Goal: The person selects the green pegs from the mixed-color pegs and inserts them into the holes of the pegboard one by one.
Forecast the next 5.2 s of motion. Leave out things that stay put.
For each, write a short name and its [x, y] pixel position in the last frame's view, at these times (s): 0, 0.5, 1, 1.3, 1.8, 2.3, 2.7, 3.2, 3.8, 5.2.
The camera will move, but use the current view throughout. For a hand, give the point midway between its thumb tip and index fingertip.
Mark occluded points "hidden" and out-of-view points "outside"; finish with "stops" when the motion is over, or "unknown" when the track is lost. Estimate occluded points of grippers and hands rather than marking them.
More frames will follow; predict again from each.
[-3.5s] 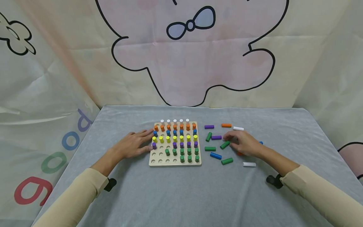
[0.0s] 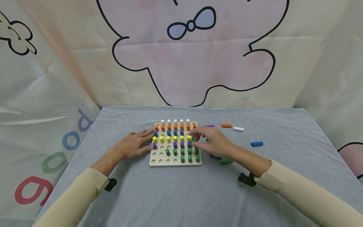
green peg: [192, 143] [177, 149] [175, 156] [175, 158] stops
right hand: [192, 141] [177, 149] [173, 155] [173, 156] [175, 156] [186, 149] [205, 146] [223, 152] [232, 158] [229, 155]

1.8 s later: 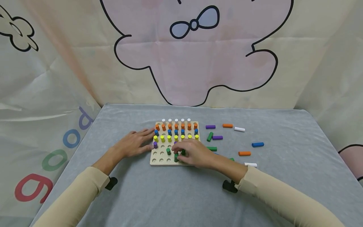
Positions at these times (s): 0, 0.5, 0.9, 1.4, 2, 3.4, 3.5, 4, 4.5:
green peg: [232, 159] [232, 159] [232, 159] [232, 159] [229, 161] [228, 159] [227, 159] [224, 160] [217, 157]
right hand: [176, 156] [187, 149] [206, 146] [224, 152] [233, 158] [230, 155] [229, 156] [222, 158] [215, 157]

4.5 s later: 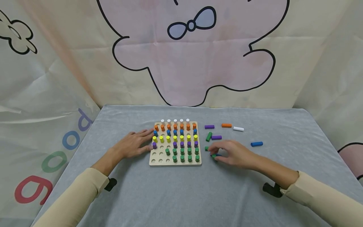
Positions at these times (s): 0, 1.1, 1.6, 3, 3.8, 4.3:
green peg: [214, 157] [184, 151] [174, 152] [168, 159] stops
right hand: [214, 157] [182, 151] [173, 152] [166, 157] [166, 157] [184, 148]

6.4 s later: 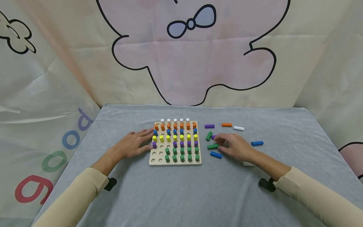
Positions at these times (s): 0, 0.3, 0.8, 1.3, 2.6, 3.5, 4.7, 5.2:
green peg: [213, 147] [214, 145] [214, 144] [212, 144] [209, 138] [183, 139] [160, 155] [160, 159]
right hand: [219, 146] [220, 144] [219, 142] [215, 142] [211, 136] [183, 139] [158, 152] [158, 155]

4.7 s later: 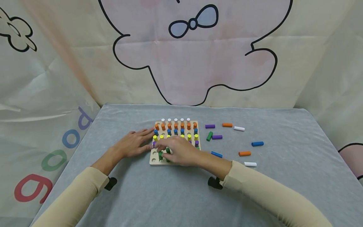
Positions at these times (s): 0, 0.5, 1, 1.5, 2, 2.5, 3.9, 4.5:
right hand: [159, 152] [159, 155] [158, 155] [158, 155] [160, 153] [180, 136] [211, 131] [211, 131]

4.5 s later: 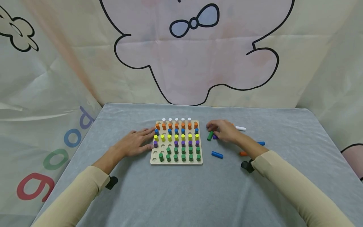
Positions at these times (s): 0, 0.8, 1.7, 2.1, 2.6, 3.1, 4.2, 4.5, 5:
green peg: [210, 136] [209, 137] [208, 134] [201, 130] [186, 135] [173, 144] [159, 152] [157, 153] [153, 155]
right hand: [212, 131] [212, 132] [210, 130] [204, 127] [187, 133] [173, 142] [158, 150] [155, 152] [151, 154]

